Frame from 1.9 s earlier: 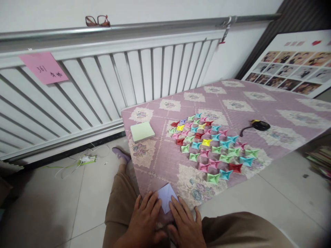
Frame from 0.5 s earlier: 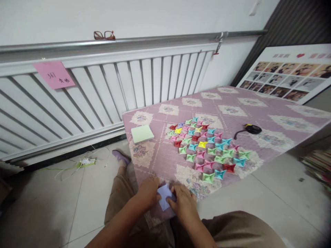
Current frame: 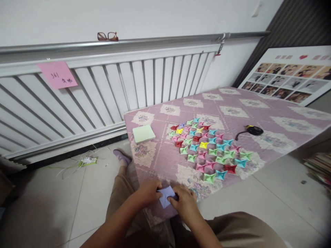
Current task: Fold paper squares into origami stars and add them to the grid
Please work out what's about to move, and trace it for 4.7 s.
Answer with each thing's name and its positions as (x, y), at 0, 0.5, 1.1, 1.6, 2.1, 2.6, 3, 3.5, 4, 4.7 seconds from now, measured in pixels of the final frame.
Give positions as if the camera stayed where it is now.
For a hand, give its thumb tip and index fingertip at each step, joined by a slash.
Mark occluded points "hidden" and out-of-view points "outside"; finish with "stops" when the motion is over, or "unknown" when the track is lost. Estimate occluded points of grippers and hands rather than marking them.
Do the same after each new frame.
lavender origami paper: (167, 196) (168, 189) (166, 195) (165, 191) (166, 192) (165, 191) (165, 191) (166, 191) (165, 191) (168, 193)
left hand: (159, 195)/(160, 193) (159, 186)/(161, 189) (159, 195)/(159, 199) (158, 196)/(157, 198) (160, 193)/(156, 194) (161, 192)/(156, 193) (160, 192)/(156, 192) (160, 191)/(156, 193) (160, 191)/(157, 190) (165, 198)/(169, 193)
right hand: (172, 196)/(170, 195) (175, 188)/(171, 189) (175, 199)/(169, 198) (172, 197)/(172, 198) (173, 193)/(175, 198) (172, 193)/(176, 198) (172, 192)/(176, 198) (173, 191)/(176, 198) (173, 191)/(177, 198) (175, 192)/(176, 195)

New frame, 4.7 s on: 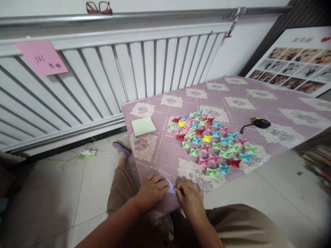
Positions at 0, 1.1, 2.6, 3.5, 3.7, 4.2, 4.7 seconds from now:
left hand: (166, 193)/(170, 188) (160, 186)/(167, 179) (165, 203)/(168, 190) stops
right hand: (177, 187)/(178, 190) (171, 197)/(164, 188) (175, 200)/(170, 191) (177, 188)/(175, 189) (176, 187)/(177, 191) stops

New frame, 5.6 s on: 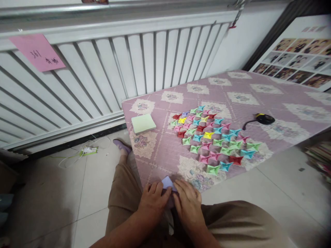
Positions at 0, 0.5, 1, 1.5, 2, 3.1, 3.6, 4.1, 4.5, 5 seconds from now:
left hand: (167, 197)/(171, 187) (169, 200)/(170, 188) (166, 201)/(166, 188) (155, 197)/(158, 187) (165, 201)/(166, 189) (155, 193)/(158, 188) (156, 188)/(159, 186) (158, 186)/(162, 185) (158, 182)/(162, 183) (166, 193)/(165, 194)
right hand: (176, 193)/(172, 183) (179, 204)/(173, 192) (170, 198)/(163, 183) (170, 198)/(164, 183) (170, 201)/(164, 184) (169, 187)/(165, 186) (170, 189)/(165, 185) unknown

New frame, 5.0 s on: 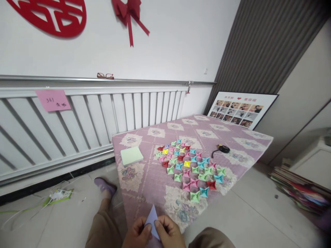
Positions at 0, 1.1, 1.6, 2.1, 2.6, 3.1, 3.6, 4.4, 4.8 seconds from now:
lavender origami paper: (153, 220) (151, 244) outside outside outside outside outside outside outside
left hand: (152, 224)/(151, 230) (145, 237)/(143, 246) (145, 241)/(144, 247) (144, 243)/outside (143, 247)/outside outside (145, 245)/outside (142, 247)/outside (144, 239)/(143, 246)
right hand: (155, 219)/(155, 229) (154, 238)/(151, 239) (154, 241)/(151, 242) (153, 243)/(150, 244) outside outside outside outside outside

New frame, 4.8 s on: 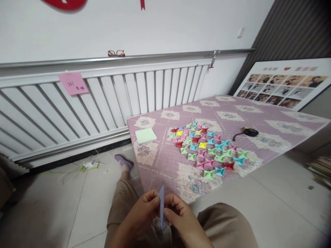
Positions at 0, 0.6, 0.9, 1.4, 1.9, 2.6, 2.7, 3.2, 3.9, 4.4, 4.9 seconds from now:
lavender origami paper: (162, 205) (161, 203) (161, 203) (163, 199) (168, 197) (168, 198) (167, 198) (164, 201) (164, 200) (167, 202) (167, 203)
left hand: (160, 198)/(159, 204) (161, 193)/(162, 202) (161, 192)/(161, 202) (159, 191)/(158, 202) (160, 192)/(161, 200) (164, 196)/(165, 199) (162, 195)/(164, 195) (161, 193)/(161, 197) (171, 212)/(171, 194) (172, 212)/(174, 197) (169, 211)/(174, 198)
right hand: (161, 209)/(162, 206) (161, 206)/(162, 205) (161, 205)/(161, 205) (166, 198)/(165, 201) (171, 193)/(171, 201) (170, 194)/(169, 199) (170, 195)/(169, 201) (166, 199)/(167, 205) (166, 198)/(167, 189) (169, 195)/(167, 194) (168, 196)/(167, 194)

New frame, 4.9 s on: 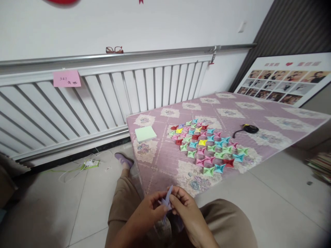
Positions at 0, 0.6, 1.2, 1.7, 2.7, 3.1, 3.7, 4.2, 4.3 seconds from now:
lavender origami paper: (167, 200) (167, 201) (166, 199) (166, 199) (166, 201) (165, 200) (168, 207) stops
left hand: (169, 208)/(173, 195) (170, 210)/(175, 199) (168, 210)/(173, 196) (165, 211)/(171, 192) (163, 210)/(170, 194) (167, 209)/(171, 194) (169, 209)/(172, 201) (167, 201)/(166, 195) (164, 196)/(162, 196)
right hand: (168, 193)/(167, 191) (168, 195)/(166, 192) (168, 204)/(165, 189) (170, 206)/(165, 192) (171, 207)/(164, 194) (169, 203)/(165, 196) (172, 197)/(176, 205) (170, 199)/(170, 204) (170, 198)/(171, 204)

